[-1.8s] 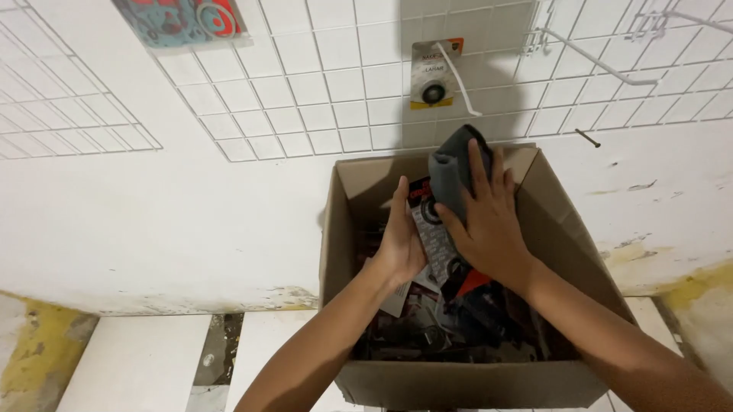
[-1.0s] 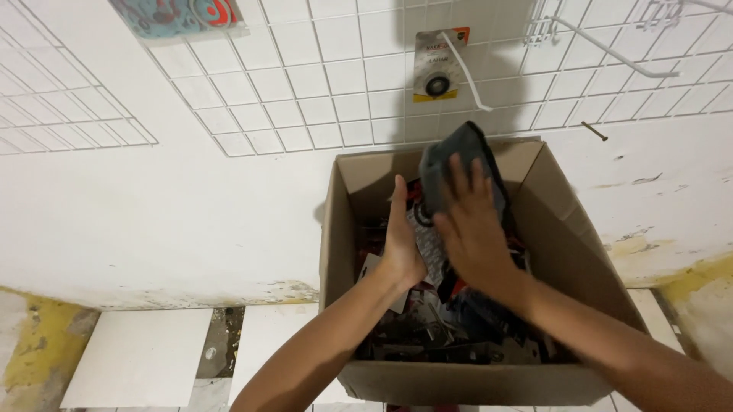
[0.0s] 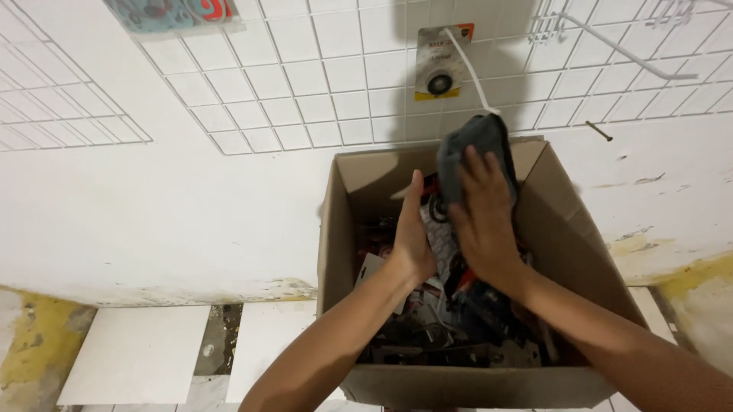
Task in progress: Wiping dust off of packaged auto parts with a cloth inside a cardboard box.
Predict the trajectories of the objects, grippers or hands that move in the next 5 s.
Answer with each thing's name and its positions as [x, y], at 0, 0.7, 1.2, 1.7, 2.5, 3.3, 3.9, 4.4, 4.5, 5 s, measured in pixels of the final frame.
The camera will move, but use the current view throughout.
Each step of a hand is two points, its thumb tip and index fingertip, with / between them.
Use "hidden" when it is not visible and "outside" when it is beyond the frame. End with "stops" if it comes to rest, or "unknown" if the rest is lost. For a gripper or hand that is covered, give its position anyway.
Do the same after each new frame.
gray cleaning cloth: [475, 166] [467, 175] [437, 205] [480, 169] [457, 179] [451, 186] [440, 192] [437, 211] [433, 216] [460, 171]
black and orange blister pack of ring seals: [442, 231] [460, 234] [452, 231] [460, 230] [440, 231] [434, 235] [436, 232] [430, 195] [431, 193] [442, 228]
left hand: [412, 168]/[453, 181] [427, 170]/[466, 190] [406, 177]/[446, 183] [418, 165]/[464, 181] [397, 172]/[440, 183] [400, 170]/[445, 182] [390, 153]/[442, 163] [374, 167]/[427, 177] [368, 177]/[417, 188] [391, 171]/[442, 177]
right hand: [453, 203]/[456, 160] [454, 184]/[468, 160] [443, 215]/[438, 185] [462, 181]/[466, 145] [443, 202]/[443, 162] [435, 209]/[433, 173] [424, 225]/[422, 195] [428, 241]/[421, 212] [422, 246]/[416, 218] [448, 200]/[441, 167]

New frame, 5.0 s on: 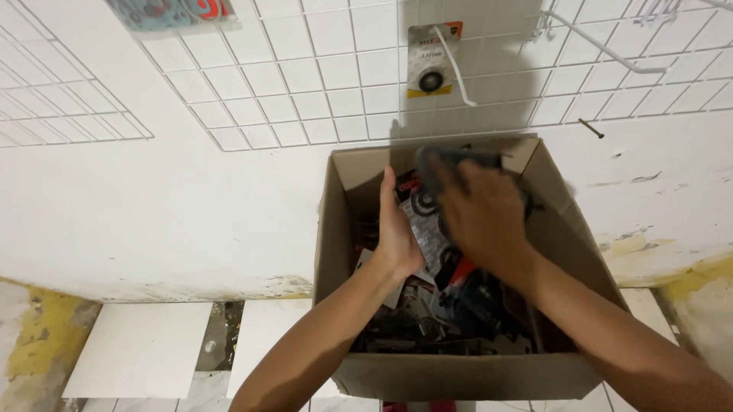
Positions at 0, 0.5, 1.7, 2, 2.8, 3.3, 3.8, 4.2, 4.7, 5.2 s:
gray cleaning cloth: [456, 167] [468, 161] [461, 168] [431, 200] [433, 212] [451, 189] [445, 195] [442, 193] [442, 199] [437, 213]
black and orange blister pack of ring seals: [438, 223] [444, 223] [438, 215] [436, 189] [432, 190] [422, 172] [407, 171] [410, 174] [418, 178] [423, 184]
left hand: [388, 166]/[438, 174] [392, 175]/[447, 175] [376, 172]/[405, 176] [371, 159]/[418, 190] [362, 148]/[435, 156] [422, 165]/[440, 173] [370, 154]/[413, 155] [383, 156]/[424, 163] [397, 168]/[427, 182] [382, 163]/[423, 173]
right hand: [445, 196]/[437, 163] [456, 180]/[450, 150] [453, 177]/[455, 150] [423, 233]/[413, 207] [418, 247]/[414, 224] [445, 196]/[443, 164] [428, 223]/[426, 207] [437, 218]/[427, 192] [426, 227]/[427, 208] [434, 241]/[422, 221]

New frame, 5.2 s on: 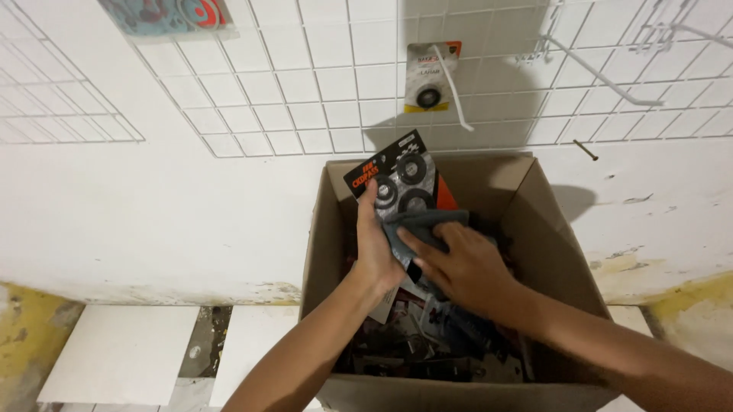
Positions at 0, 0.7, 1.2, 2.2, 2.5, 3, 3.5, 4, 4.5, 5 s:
gray cleaning cloth: [424, 229] [442, 195] [442, 203] [439, 197] [417, 232] [413, 231] [418, 211] [450, 183] [446, 182] [434, 196]
black and orange blister pack of ring seals: [410, 199] [416, 216] [424, 227] [436, 242] [425, 213] [427, 212] [424, 217] [426, 230] [427, 231] [420, 231]
left hand: [369, 177]/[411, 188] [380, 178]/[422, 194] [374, 175]/[435, 190] [400, 185]/[454, 211] [371, 186]/[424, 197] [377, 194]/[424, 203] [375, 183]/[437, 198] stops
right hand: [420, 257]/[409, 236] [442, 205]/[439, 183] [446, 213]/[436, 181] [437, 199]/[427, 169] [420, 254]/[408, 233] [414, 238]/[409, 215] [421, 226]/[409, 193] [447, 183]/[445, 156] [443, 191]/[441, 162] [429, 203]/[426, 182]

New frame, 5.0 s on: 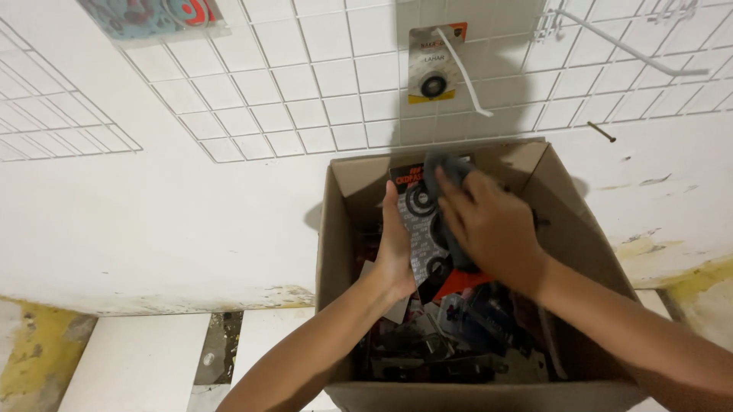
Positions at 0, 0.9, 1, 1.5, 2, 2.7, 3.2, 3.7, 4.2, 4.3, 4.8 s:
gray cleaning cloth: [449, 189] [471, 171] [460, 185] [468, 183] [460, 190] [429, 220] [451, 216] [432, 201] [444, 173] [462, 170] [473, 184]
black and orange blister pack of ring seals: [435, 227] [440, 219] [432, 219] [434, 215] [422, 209] [387, 190] [417, 206] [432, 221] [436, 191] [450, 200] [452, 220]
left hand: [384, 181]/[451, 186] [376, 177]/[443, 177] [368, 175]/[431, 176] [363, 176]/[429, 175] [352, 169]/[420, 165] [313, 184]/[370, 159] [354, 178]/[426, 168] [386, 180]/[453, 187] [393, 133]/[464, 139] [408, 143]/[474, 149] [416, 159]/[482, 172]
right hand: [444, 197]/[441, 175] [468, 174]/[465, 144] [452, 192]/[448, 167] [464, 182]/[462, 154] [458, 192]/[450, 167] [432, 231]/[428, 215] [448, 213]/[441, 195] [427, 212]/[415, 168] [446, 181]/[436, 138] [459, 173]/[450, 130] [453, 191]/[447, 148]

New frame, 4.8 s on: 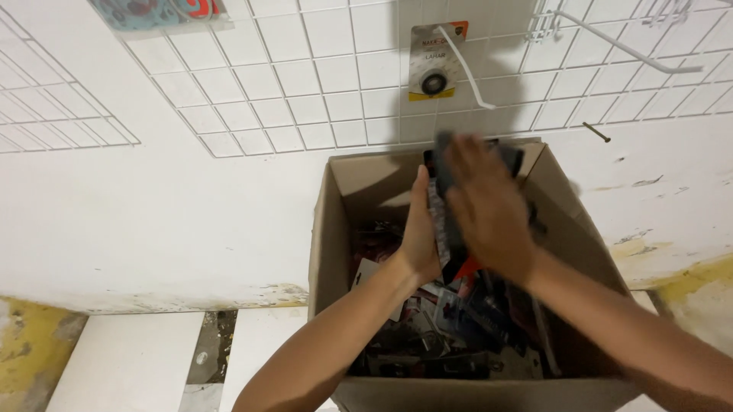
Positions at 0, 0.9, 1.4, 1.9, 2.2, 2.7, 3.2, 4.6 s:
gray cleaning cloth: [470, 183] [476, 175] [482, 172] [474, 186] [487, 162] [484, 175] [466, 190] [453, 187]
black and orange blister pack of ring seals: [449, 217] [450, 215] [450, 212] [447, 225] [457, 213] [449, 215] [443, 229] [435, 170]
left hand: [414, 157]/[478, 171] [412, 165]/[468, 178] [413, 155]/[470, 171] [415, 166]/[470, 180] [418, 155]/[482, 175] [419, 155]/[489, 174] [416, 163]/[470, 178] [387, 160]/[441, 162]
right hand: [450, 189]/[444, 147] [452, 181]/[447, 137] [459, 179]/[454, 133] [443, 209]/[438, 164] [473, 169]/[471, 123] [460, 191]/[458, 144] [430, 225]/[430, 174] [434, 219]/[420, 178]

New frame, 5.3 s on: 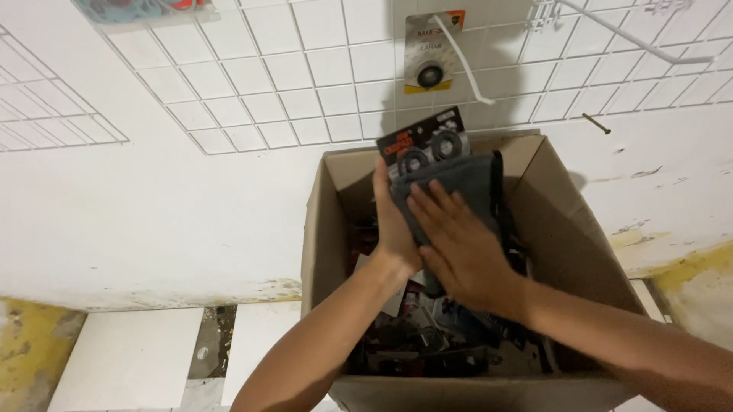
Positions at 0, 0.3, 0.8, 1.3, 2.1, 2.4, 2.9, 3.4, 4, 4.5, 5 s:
gray cleaning cloth: [451, 200] [456, 201] [442, 199] [457, 204] [448, 224] [439, 226] [483, 190] [462, 198] [470, 186] [494, 169] [471, 195]
black and orange blister pack of ring seals: [428, 166] [419, 172] [402, 162] [396, 168] [423, 177] [416, 177] [445, 189] [461, 192] [452, 219] [468, 220] [465, 214]
left hand: [368, 154]/[434, 155] [365, 162]/[423, 152] [319, 151]/[399, 146] [313, 168]/[382, 133] [374, 156]/[414, 151] [345, 155]/[409, 150] [392, 142]/[459, 148] [411, 170]/[462, 187] [413, 151]/[478, 173] [427, 164]/[491, 185] [425, 159]/[491, 184]
right hand: [425, 235]/[414, 188] [432, 233]/[419, 189] [419, 245]/[401, 204] [452, 216]/[433, 181] [401, 273]/[417, 193] [417, 256]/[408, 212] [490, 188]/[503, 151] [447, 216]/[442, 203] [461, 168]/[454, 146] [490, 151]/[485, 128] [460, 186]/[449, 166]

